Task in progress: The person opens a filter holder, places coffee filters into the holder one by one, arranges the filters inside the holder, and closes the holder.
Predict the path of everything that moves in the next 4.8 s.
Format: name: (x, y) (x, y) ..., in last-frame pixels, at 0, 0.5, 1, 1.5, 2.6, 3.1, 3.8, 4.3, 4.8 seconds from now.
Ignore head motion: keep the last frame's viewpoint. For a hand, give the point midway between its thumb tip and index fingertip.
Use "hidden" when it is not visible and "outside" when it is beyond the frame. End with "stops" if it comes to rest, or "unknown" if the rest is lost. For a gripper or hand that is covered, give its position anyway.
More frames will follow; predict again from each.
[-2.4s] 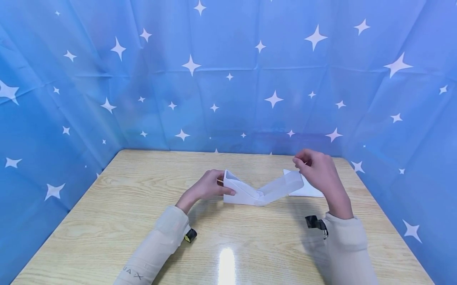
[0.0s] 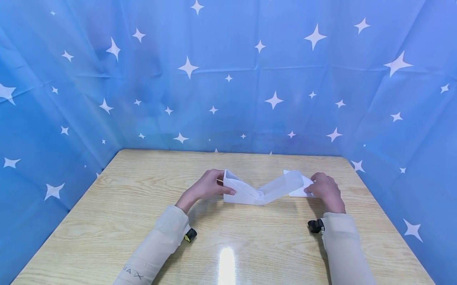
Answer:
white paper coffee filter: (301, 185) (301, 185) (302, 185) (302, 184) (301, 180) (303, 174) (303, 163) (303, 156) (302, 151)
right hand: (316, 186) (316, 184) (317, 184) (318, 182) (320, 180) (322, 177) (324, 164) (326, 158) (326, 155)

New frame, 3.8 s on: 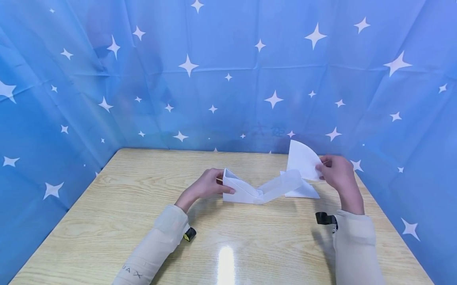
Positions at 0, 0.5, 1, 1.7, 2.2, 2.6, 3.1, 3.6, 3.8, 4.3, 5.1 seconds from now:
white paper coffee filter: (302, 162) (302, 155) (301, 151) (292, 150) (285, 152) (277, 155) (265, 161) (256, 166) (254, 168) (250, 170) (243, 173)
right hand: (323, 163) (325, 158) (324, 154) (316, 153) (308, 155) (300, 157) (286, 162) (277, 165) (274, 167) (271, 170) (265, 174)

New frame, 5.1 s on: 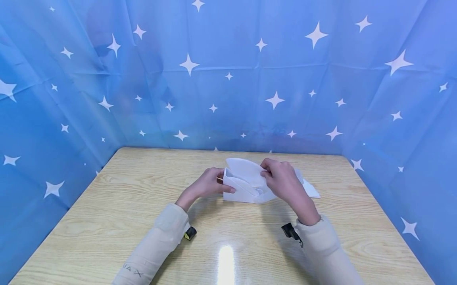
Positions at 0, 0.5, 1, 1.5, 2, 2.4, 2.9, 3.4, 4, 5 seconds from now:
white paper coffee filter: (243, 172) (241, 172) (241, 173) (240, 174) (240, 175) (239, 176) (239, 177) (239, 178) (238, 181) (238, 184)
right hand: (266, 173) (263, 176) (263, 179) (265, 182) (261, 182) (264, 185) (266, 185) (266, 185) (263, 188) (259, 190)

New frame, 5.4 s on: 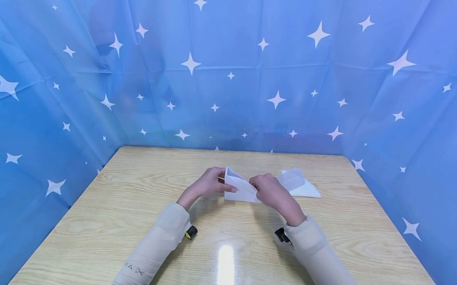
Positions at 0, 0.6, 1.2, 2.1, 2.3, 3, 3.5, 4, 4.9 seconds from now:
right hand: (260, 191) (263, 188) (266, 180) (299, 162) (305, 161) (311, 166) (312, 175) (312, 179) (313, 185)

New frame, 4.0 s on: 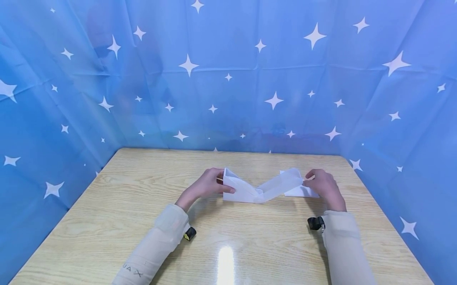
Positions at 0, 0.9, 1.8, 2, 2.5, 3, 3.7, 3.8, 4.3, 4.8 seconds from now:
white paper coffee filter: (301, 188) (300, 188) (301, 186) (301, 184) (301, 181) (302, 174) (304, 164) (304, 163) (305, 158) (305, 155)
right hand: (310, 179) (311, 185) (316, 184) (317, 183) (318, 178) (321, 172) (325, 161) (326, 160) (328, 155) (329, 153)

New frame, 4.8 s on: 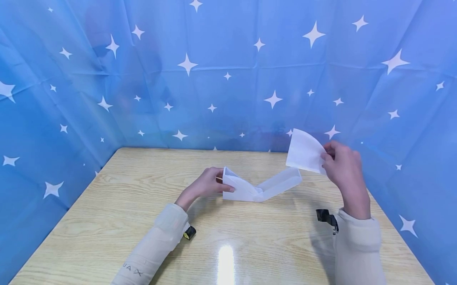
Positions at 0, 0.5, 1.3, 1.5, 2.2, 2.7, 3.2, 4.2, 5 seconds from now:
white paper coffee filter: (303, 154) (298, 152) (285, 156) (283, 157) (276, 160) (271, 163) (265, 166) (252, 172) (246, 175)
right hand: (328, 151) (322, 151) (309, 153) (307, 154) (299, 156) (292, 158) (286, 160) (271, 167) (265, 172)

